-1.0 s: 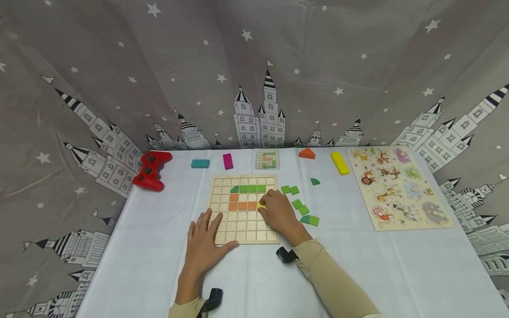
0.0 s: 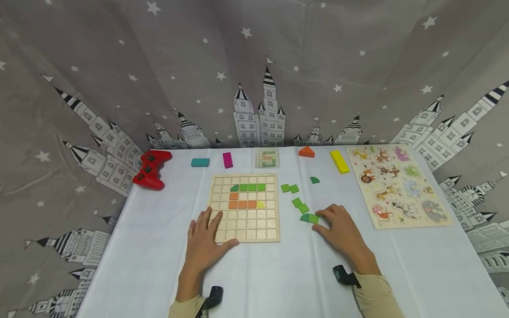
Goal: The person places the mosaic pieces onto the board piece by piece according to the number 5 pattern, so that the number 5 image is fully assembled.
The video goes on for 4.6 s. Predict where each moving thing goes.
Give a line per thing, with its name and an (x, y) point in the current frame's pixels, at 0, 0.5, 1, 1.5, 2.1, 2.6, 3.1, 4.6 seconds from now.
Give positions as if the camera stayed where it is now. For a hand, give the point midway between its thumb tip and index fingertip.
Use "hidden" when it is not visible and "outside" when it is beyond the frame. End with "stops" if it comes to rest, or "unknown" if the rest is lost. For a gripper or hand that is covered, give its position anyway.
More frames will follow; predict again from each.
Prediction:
light green square tile: (313, 219) (312, 218) (268, 214) (262, 214) stops
light green square tile: (297, 202) (297, 202) (297, 202) (297, 202) (297, 202) (297, 202) (297, 203) (269, 216)
right hand: (304, 220) (301, 219) (260, 215) (252, 213) (252, 214) (253, 214) (283, 203) (258, 216)

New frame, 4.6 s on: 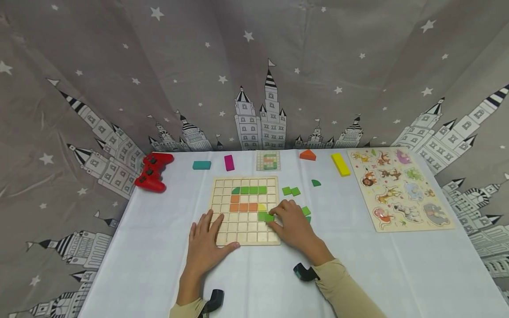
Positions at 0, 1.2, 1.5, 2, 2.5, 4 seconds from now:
light green square tile: (270, 218) (262, 226) stops
dark green quarter-circle tile: (309, 220) (309, 220) (307, 221) (306, 222) (302, 225) (268, 237)
right hand: (259, 219) (255, 226) (272, 227) (298, 221) (293, 227) (257, 237)

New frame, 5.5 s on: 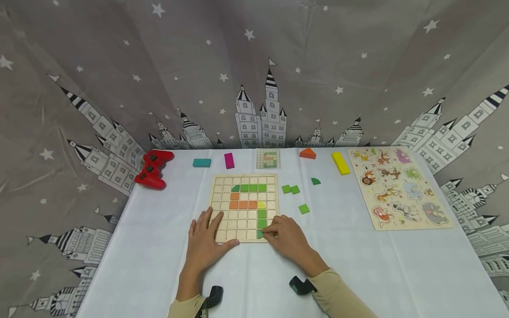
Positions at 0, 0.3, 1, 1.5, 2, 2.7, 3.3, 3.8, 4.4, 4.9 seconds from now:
light green square tile: (304, 208) (304, 208) (304, 211) (285, 217) (250, 232) stops
light green square tile: (294, 189) (294, 189) (294, 189) (294, 189) (294, 189) (294, 189) (294, 189) (295, 191) (296, 192) (287, 199)
right hand: (254, 234) (272, 224) (293, 213) (275, 218) (240, 232) (242, 234) (243, 232) (279, 192) (285, 192) (276, 200)

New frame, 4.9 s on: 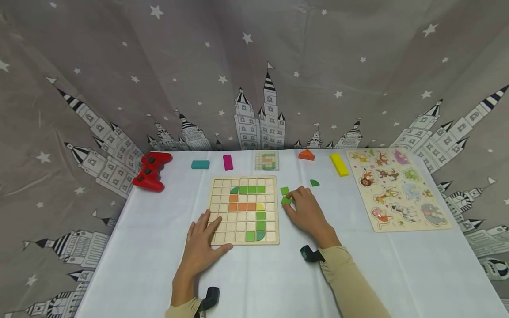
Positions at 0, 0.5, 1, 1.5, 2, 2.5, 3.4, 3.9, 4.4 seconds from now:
light green square tile: (286, 201) (240, 235) stops
right hand: (275, 202) (232, 234) (230, 236) (231, 236) (231, 236) (236, 235) (303, 183) (300, 182) (302, 185)

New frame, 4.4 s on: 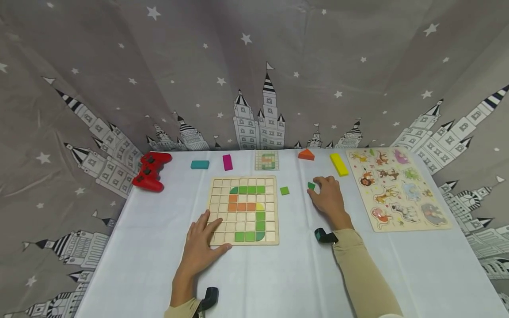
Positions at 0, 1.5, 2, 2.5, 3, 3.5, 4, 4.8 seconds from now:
dark green quarter-circle tile: (311, 185) (247, 225) (229, 235) stops
light green square tile: (285, 191) (285, 191) (285, 191) (285, 191) (285, 191) (285, 191) (285, 192) (236, 218)
right hand: (302, 185) (239, 225) (220, 235) (222, 235) (225, 235) (270, 197) (276, 192) (227, 218)

